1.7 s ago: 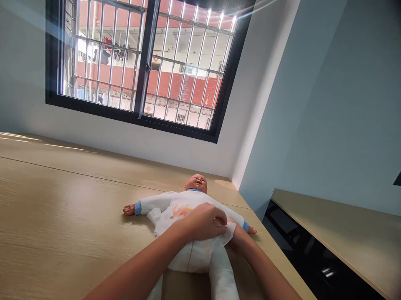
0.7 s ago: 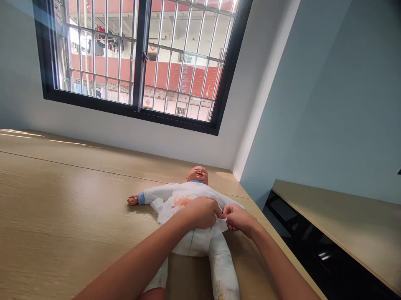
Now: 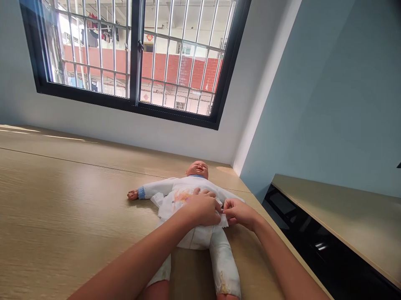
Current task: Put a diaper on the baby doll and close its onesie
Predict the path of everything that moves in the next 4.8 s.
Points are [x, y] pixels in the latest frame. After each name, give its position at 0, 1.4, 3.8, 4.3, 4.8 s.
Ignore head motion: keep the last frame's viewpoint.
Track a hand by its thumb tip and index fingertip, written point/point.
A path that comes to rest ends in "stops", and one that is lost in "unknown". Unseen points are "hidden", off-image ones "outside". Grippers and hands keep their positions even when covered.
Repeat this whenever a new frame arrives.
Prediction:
left hand: [216, 218]/[222, 216] [219, 215]/[219, 219] [217, 211]/[219, 212] [221, 218]/[219, 205] [214, 216]/[219, 202]
right hand: [221, 214]/[228, 211] [226, 224]/[225, 220] [227, 209]/[234, 212] [226, 210]/[233, 214] [230, 204]/[236, 208]

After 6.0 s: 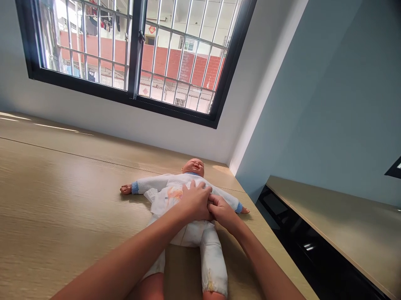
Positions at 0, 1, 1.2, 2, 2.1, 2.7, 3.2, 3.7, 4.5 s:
left hand: [212, 218]/[210, 199] [162, 187]/[154, 191] [163, 191]/[153, 195] [151, 205]/[162, 197] [151, 209]/[164, 198] [158, 203]/[164, 196] [155, 188]/[159, 185] [159, 200]/[155, 197] [165, 195]/[154, 198]
right hand: [206, 209]/[204, 207] [205, 203]/[201, 202] [207, 202]/[205, 202] [154, 201]/[162, 210] [155, 200]/[162, 212] [164, 198]/[172, 207] [173, 196]/[167, 203] [173, 194]/[165, 200] [158, 198]/[165, 207]

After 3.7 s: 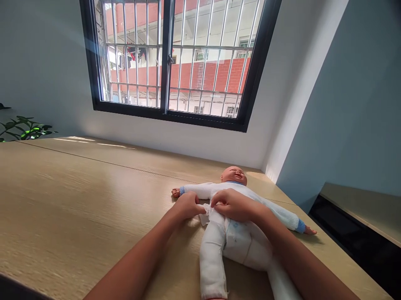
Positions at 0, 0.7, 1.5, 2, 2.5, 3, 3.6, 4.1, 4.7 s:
left hand: [202, 211]/[198, 208] [208, 206]/[198, 209] [211, 209]/[205, 209] [212, 212]/[202, 211] [212, 212]/[206, 211] [212, 204]/[208, 199] [209, 200]/[205, 196] [211, 205]/[213, 196] [223, 207]/[225, 194]
right hand: [220, 207]/[212, 213] [206, 211]/[211, 221] [217, 204]/[213, 206] [229, 246]/[212, 229] [223, 240]/[210, 224] [223, 200]/[219, 204] [212, 216]/[214, 212] [212, 210]/[212, 214] [219, 213]/[214, 206]

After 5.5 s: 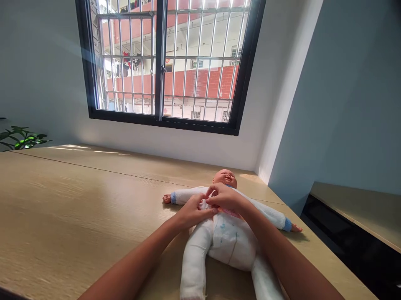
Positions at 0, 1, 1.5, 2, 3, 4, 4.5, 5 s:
left hand: [218, 210]/[215, 205] [214, 214]/[216, 211] [216, 216]/[213, 207] [212, 217]/[212, 205] [218, 212]/[219, 205] [219, 212]/[217, 210] stops
right hand: [209, 204]/[206, 199] [213, 208]/[205, 201] [225, 212]/[220, 207] [224, 215]/[220, 211] [236, 215]/[248, 220] [233, 208]/[247, 218] stops

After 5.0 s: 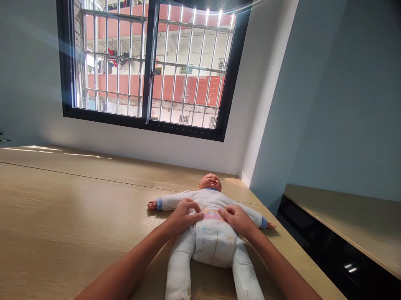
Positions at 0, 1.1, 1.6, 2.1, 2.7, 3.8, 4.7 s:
white printed diaper: [214, 236] [211, 227] [214, 233] [214, 233] stops
left hand: [205, 215]/[201, 216] [201, 212]/[196, 211] [201, 211]/[195, 214] [202, 211]/[193, 219] [203, 219]/[192, 218] [204, 219]/[203, 215] [204, 217]/[199, 219]

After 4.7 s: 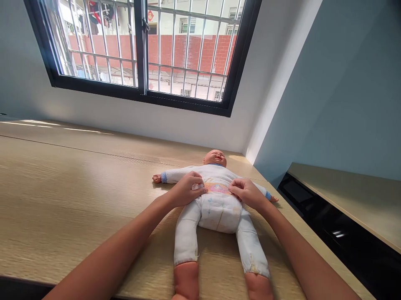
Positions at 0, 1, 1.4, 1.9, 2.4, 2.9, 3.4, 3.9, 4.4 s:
white printed diaper: [219, 207] [219, 206] [218, 208] [216, 201] stops
left hand: [209, 190]/[203, 192] [213, 185]/[215, 177] [200, 198]/[210, 192] [197, 187]/[204, 189] [196, 191]/[203, 186] [200, 182]/[204, 185] [198, 182]/[202, 181] [198, 181]/[200, 179] [202, 180]/[203, 177]
right hand: [228, 188]/[232, 193] [230, 191]/[233, 194] [240, 217]/[239, 203] [226, 193]/[234, 195] [229, 200]/[233, 196] [224, 194]/[231, 195] [229, 194]/[236, 196] [232, 184]/[237, 190] [226, 182]/[230, 190]

